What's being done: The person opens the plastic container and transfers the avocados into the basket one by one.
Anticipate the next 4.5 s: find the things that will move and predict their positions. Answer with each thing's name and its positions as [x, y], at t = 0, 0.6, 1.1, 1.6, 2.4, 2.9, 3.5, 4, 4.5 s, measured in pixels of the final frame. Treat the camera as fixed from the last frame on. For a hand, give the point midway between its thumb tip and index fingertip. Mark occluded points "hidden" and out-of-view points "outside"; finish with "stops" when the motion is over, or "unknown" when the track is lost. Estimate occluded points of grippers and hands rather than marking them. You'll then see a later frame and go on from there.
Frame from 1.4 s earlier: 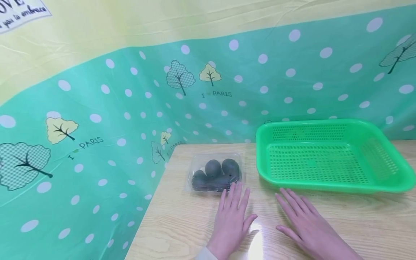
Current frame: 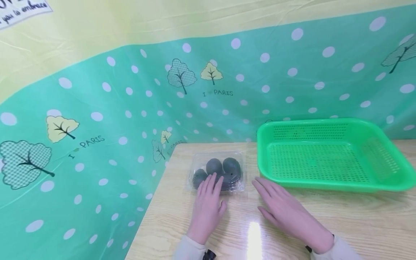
left hand: [221, 190] [210, 187] [201, 185] [198, 185] stops
right hand: [255, 196] [247, 193] [241, 189] [235, 187] [234, 184] [233, 182] [231, 181] [231, 182] [227, 182]

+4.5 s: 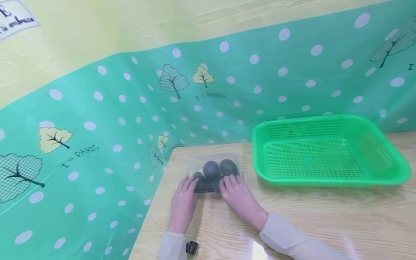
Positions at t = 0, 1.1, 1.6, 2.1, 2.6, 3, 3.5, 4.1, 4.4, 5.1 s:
left hand: [193, 188] [193, 186] [193, 186] [193, 185] [193, 185] [193, 184] [190, 183] [189, 183] [188, 182] [185, 174]
right hand: [224, 184] [224, 183] [224, 182] [224, 181] [223, 180] [222, 180] [221, 181] [220, 179] [219, 178] [222, 174]

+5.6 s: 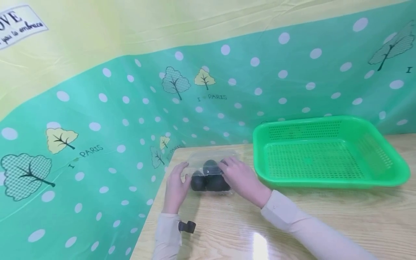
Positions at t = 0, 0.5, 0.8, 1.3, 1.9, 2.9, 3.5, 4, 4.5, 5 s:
clear plastic clamshell container: [211, 172] [210, 171] [210, 170] [210, 169] [210, 169] [212, 166] [212, 164] stops
left hand: [185, 170] [184, 164] [186, 161] [184, 157] [178, 153] [175, 148] [176, 144] [178, 144] [180, 151] [181, 158]
right hand: [218, 170] [218, 162] [216, 162] [219, 155] [225, 147] [226, 143] [228, 137] [228, 136] [221, 145] [222, 154]

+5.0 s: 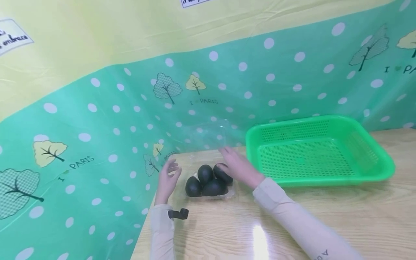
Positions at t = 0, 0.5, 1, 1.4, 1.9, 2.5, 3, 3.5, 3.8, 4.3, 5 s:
dark oval avocado: [222, 173] [222, 173] [222, 173] [220, 172] [219, 172] [219, 172] [218, 172] [218, 169] [219, 165] [225, 159] [238, 151]
left hand: [174, 164] [175, 171] [176, 177] [177, 179] [181, 180] stops
right hand: [216, 158] [217, 165] [217, 170] [217, 171] [216, 174] [217, 176] [216, 176] [215, 174] [216, 171] [220, 163] [235, 154]

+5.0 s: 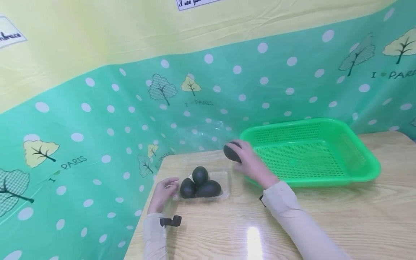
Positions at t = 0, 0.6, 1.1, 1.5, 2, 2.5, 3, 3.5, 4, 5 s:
dark oval avocado: [233, 152] [245, 152] [254, 156] [256, 162] [256, 164] [256, 164] [260, 168] stops
right hand: [230, 155] [242, 153] [250, 156] [252, 162] [253, 165] [255, 163] [249, 157] [237, 153] [222, 161] [203, 183]

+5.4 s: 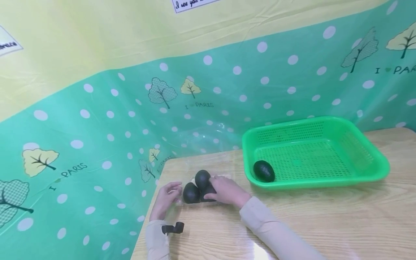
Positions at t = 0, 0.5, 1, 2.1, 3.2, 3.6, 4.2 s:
dark pear-shaped avocado: [209, 193] [209, 192] [210, 190] [214, 181] [227, 168] [234, 164] [245, 158]
right hand: [204, 193] [205, 197] [204, 194] [207, 183] [221, 169] [227, 162] [238, 158]

